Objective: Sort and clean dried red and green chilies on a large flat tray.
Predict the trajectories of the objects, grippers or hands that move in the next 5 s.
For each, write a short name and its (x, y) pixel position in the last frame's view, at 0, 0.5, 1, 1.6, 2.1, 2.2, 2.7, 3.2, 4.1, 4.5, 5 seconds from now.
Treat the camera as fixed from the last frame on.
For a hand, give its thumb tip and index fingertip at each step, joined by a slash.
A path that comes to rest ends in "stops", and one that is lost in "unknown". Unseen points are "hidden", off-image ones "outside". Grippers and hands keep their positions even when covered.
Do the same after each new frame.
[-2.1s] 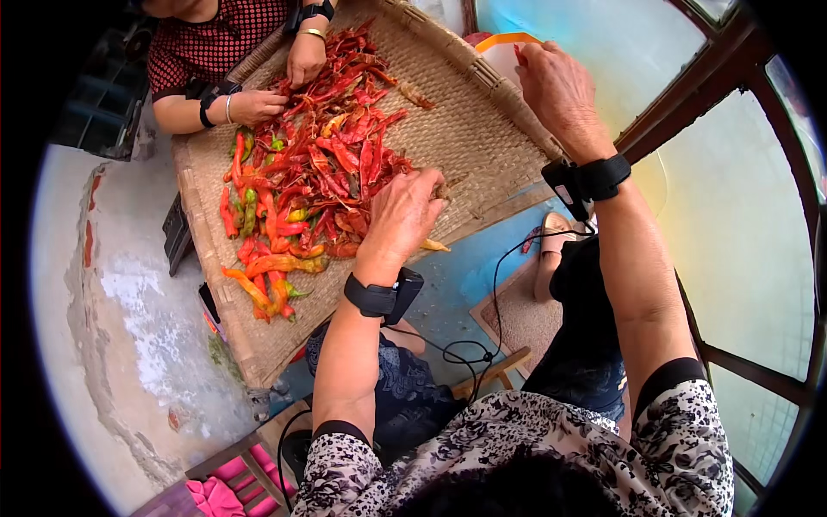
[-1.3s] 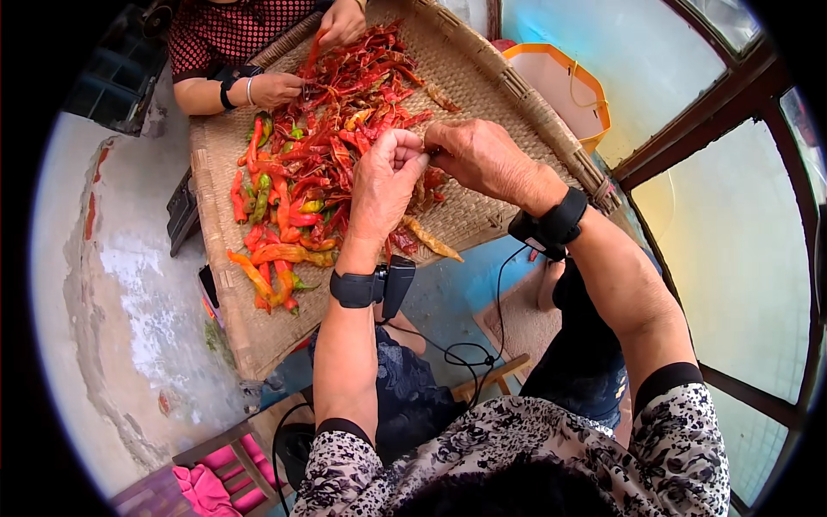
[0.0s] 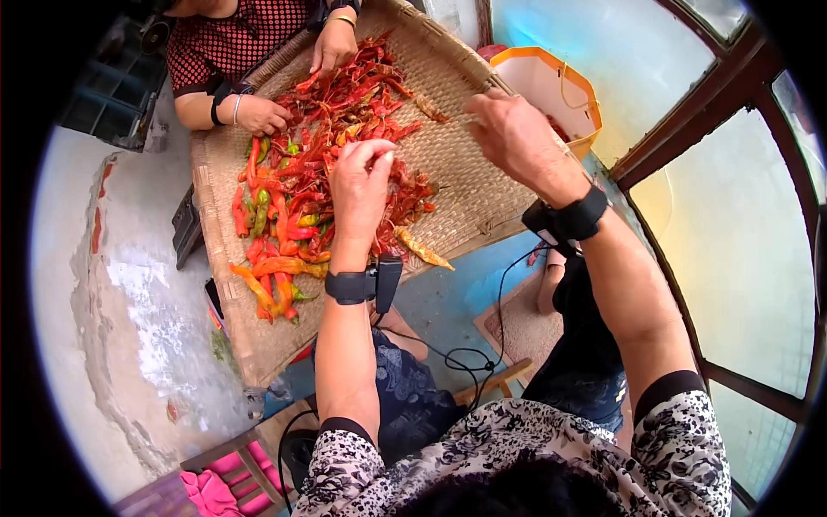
pale yellow dried chili: (424, 249) (424, 249) (424, 249) (424, 249) (414, 155) (432, 144) hidden hidden hidden hidden hidden
orange-red chili with green cap: hidden hidden hidden hidden hidden hidden hidden (416, 179) (397, 163) (416, 153) (545, 70)
left hand: (387, 155)/(387, 148) (383, 155)/(381, 149) (388, 167)/(385, 163) (415, 231)/(421, 204) (413, 176)/(414, 173) (425, 172)/(425, 168) (425, 190)/(429, 171) (415, 166)/(409, 151) (375, 155)/(369, 140) (383, 156)/(383, 144) (351, 151)/(349, 141)
right hand: (479, 127)/(474, 112) (438, 131)/(438, 120) (525, 80)/(525, 71) (477, 84)/(479, 86) (450, 155)/(448, 142) (430, 164)/(437, 157) (534, 76)/(535, 57) (439, 143)/(451, 139) (502, 81)/(500, 73) (409, 147)/(413, 153) (551, 64)/(536, 69)

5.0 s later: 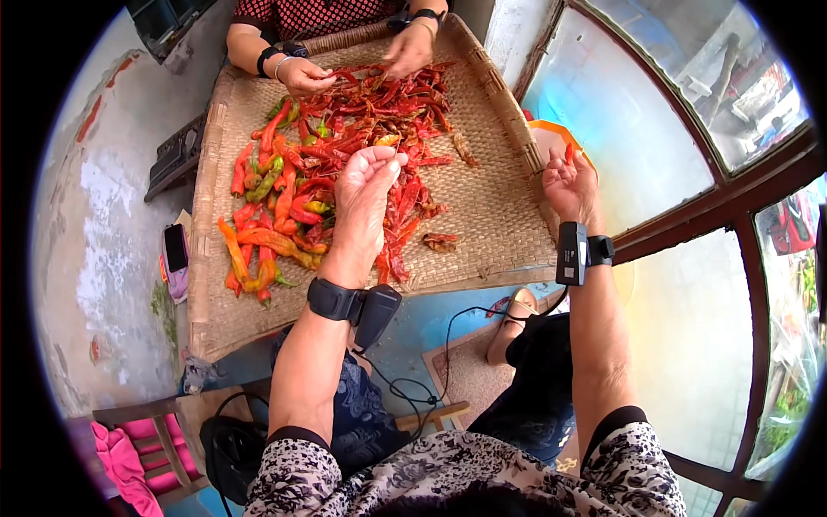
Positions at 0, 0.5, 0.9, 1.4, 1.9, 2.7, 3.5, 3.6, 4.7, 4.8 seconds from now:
dried red chili: hidden (419, 207) (539, 112) hidden hidden hidden hidden hidden hidden hidden
dried red chili: hidden hidden hidden (429, 173) (517, 144) hidden hidden hidden hidden hidden
left hand: (394, 159)/(393, 149) (422, 168)/(420, 154) (414, 207)/(407, 192) (416, 186)/(408, 173) (385, 233)/(386, 214) (402, 217)/(404, 202) (390, 191)/(391, 175) (391, 192)/(392, 175) (426, 206)/(424, 195) (424, 201)/(422, 193)
right hand: (579, 150)/(564, 149) (412, 217)/(417, 211) (569, 144)/(559, 149) (446, 176)/(441, 186) (528, 134)/(524, 143) (457, 239)/(456, 230) (539, 153)/(534, 158) (522, 157)/(516, 164) (477, 167)/(472, 167) (452, 188)/(450, 174)

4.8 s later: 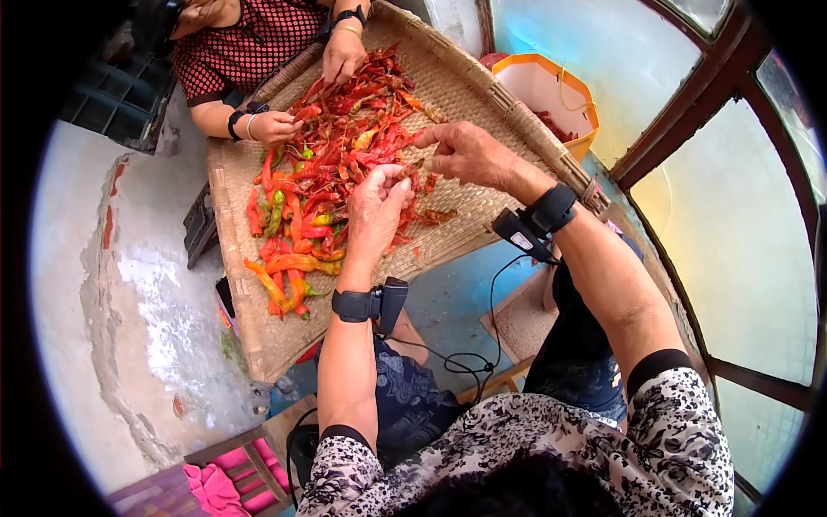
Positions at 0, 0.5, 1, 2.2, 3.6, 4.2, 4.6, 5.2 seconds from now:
small tan dried chili: (415, 171) (442, 107) hidden hidden hidden hidden hidden hidden
small brown dried chili: (437, 216) (437, 216) (437, 216) (437, 216) (437, 216) (432, 171) (424, 172) (497, 77)
left hand: (408, 180)/(406, 173) (406, 174)/(401, 167) (413, 179)/(404, 171) (422, 186)/(413, 185) (423, 190)/(421, 175) (422, 184)/(421, 174) (425, 185)/(420, 175) (390, 179)/(384, 172)
right hand: (428, 159)/(424, 147) (449, 105)/(451, 118) (450, 103)/(456, 116) (446, 140)/(446, 133) (489, 83)/(491, 85) (452, 165)/(441, 149) (432, 177)/(429, 173) (511, 78)/(509, 76)

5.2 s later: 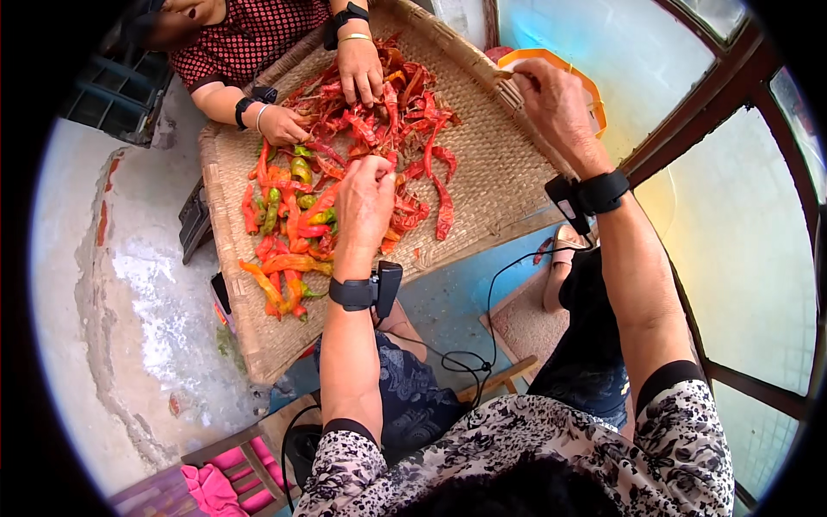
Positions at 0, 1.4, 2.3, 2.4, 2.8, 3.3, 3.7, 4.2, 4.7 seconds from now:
dark maroon dried chili: hidden hidden (429, 115) (478, 80) hidden hidden hidden hidden hidden
broad dried red chili: hidden hidden hidden hidden hidden (392, 174) (412, 146) (475, 162) (548, 114)
left hand: (390, 178)/(384, 170) (408, 183)/(407, 176) (357, 160)/(359, 153) (356, 170)/(355, 164) (402, 202)/(392, 192) (380, 168)/(371, 157) (396, 206)/(391, 201) (458, 316)/(464, 307) (455, 313)/(461, 309)
right hand: (518, 76)/(516, 74) (524, 104)/(522, 88) (424, 134)/(422, 142) (463, 93)/(456, 99) (531, 62)/(527, 68) (387, 193)/(399, 196) (413, 169)/(422, 172) (467, 125)/(481, 146) (545, 86)/(545, 107)

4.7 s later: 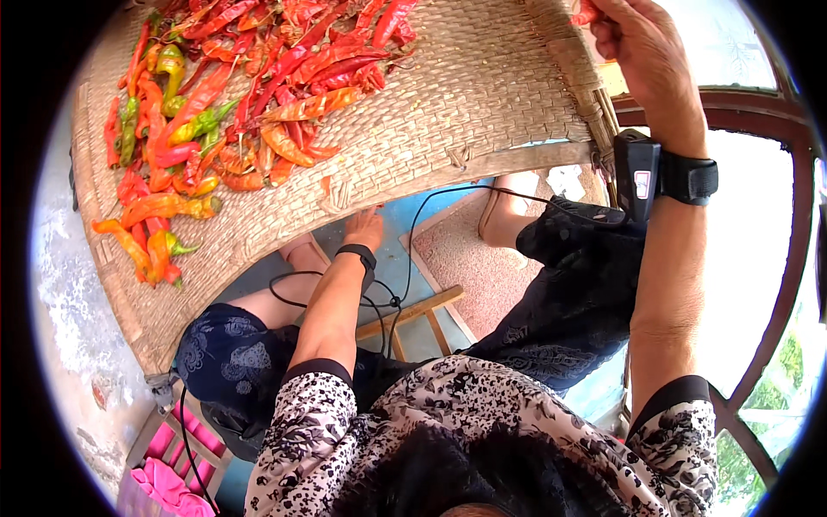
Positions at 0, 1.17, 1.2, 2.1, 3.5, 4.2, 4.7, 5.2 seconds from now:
short wrinkled red chili: hidden (408, 223) (404, 217) (307, 231) hidden hidden hidden hidden
dark red dried chili: hidden hidden hidden hidden (295, 276) (494, 107) hidden hidden
left hand: (370, 225)/(377, 220) (398, 244)/(413, 235) (385, 241)/(403, 231) (289, 260)/(291, 235) (261, 96)/(267, 76) (275, 112)/(282, 94) (296, 78)/(323, 54) (278, 52)/(300, 35)
right hand: outside/(584, 6) (484, 229)/(493, 229) (479, 220)/(489, 219) (470, 183)/(473, 183) (337, 349)/(331, 345) (489, 166)/(472, 190) outside/(373, 25) (335, 40)/(340, 56)

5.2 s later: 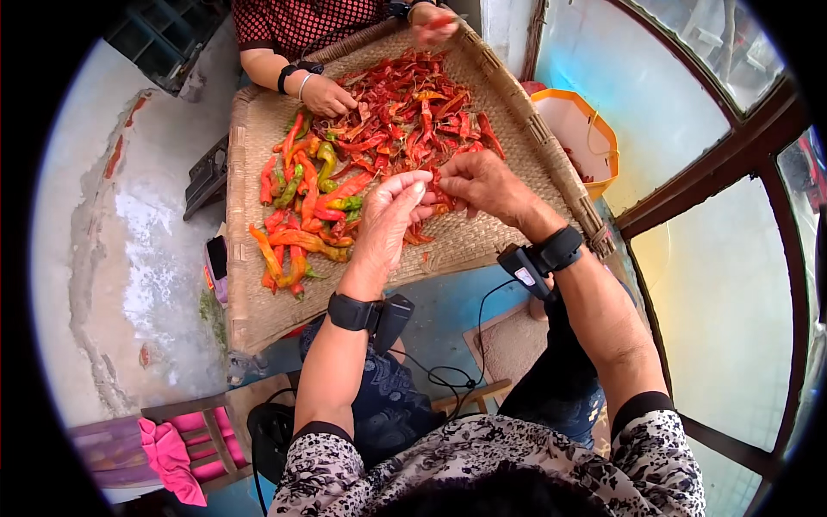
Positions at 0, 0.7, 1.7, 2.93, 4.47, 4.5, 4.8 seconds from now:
curved red chili: hidden hidden (413, 148) (467, 115) hidden hidden hidden
left hand: (415, 177)/(424, 169) (391, 196)/(388, 182) (411, 174)/(409, 157) (439, 193)/(451, 173) (465, 190)/(470, 171) (468, 191)/(474, 170) (461, 195)/(467, 178)
right hand: (443, 176)/(444, 186) (467, 219)/(472, 209) (425, 173)/(431, 183) (473, 134)/(477, 143) (573, 93)/(559, 99) (576, 94)/(563, 100) (513, 111)/(508, 113)

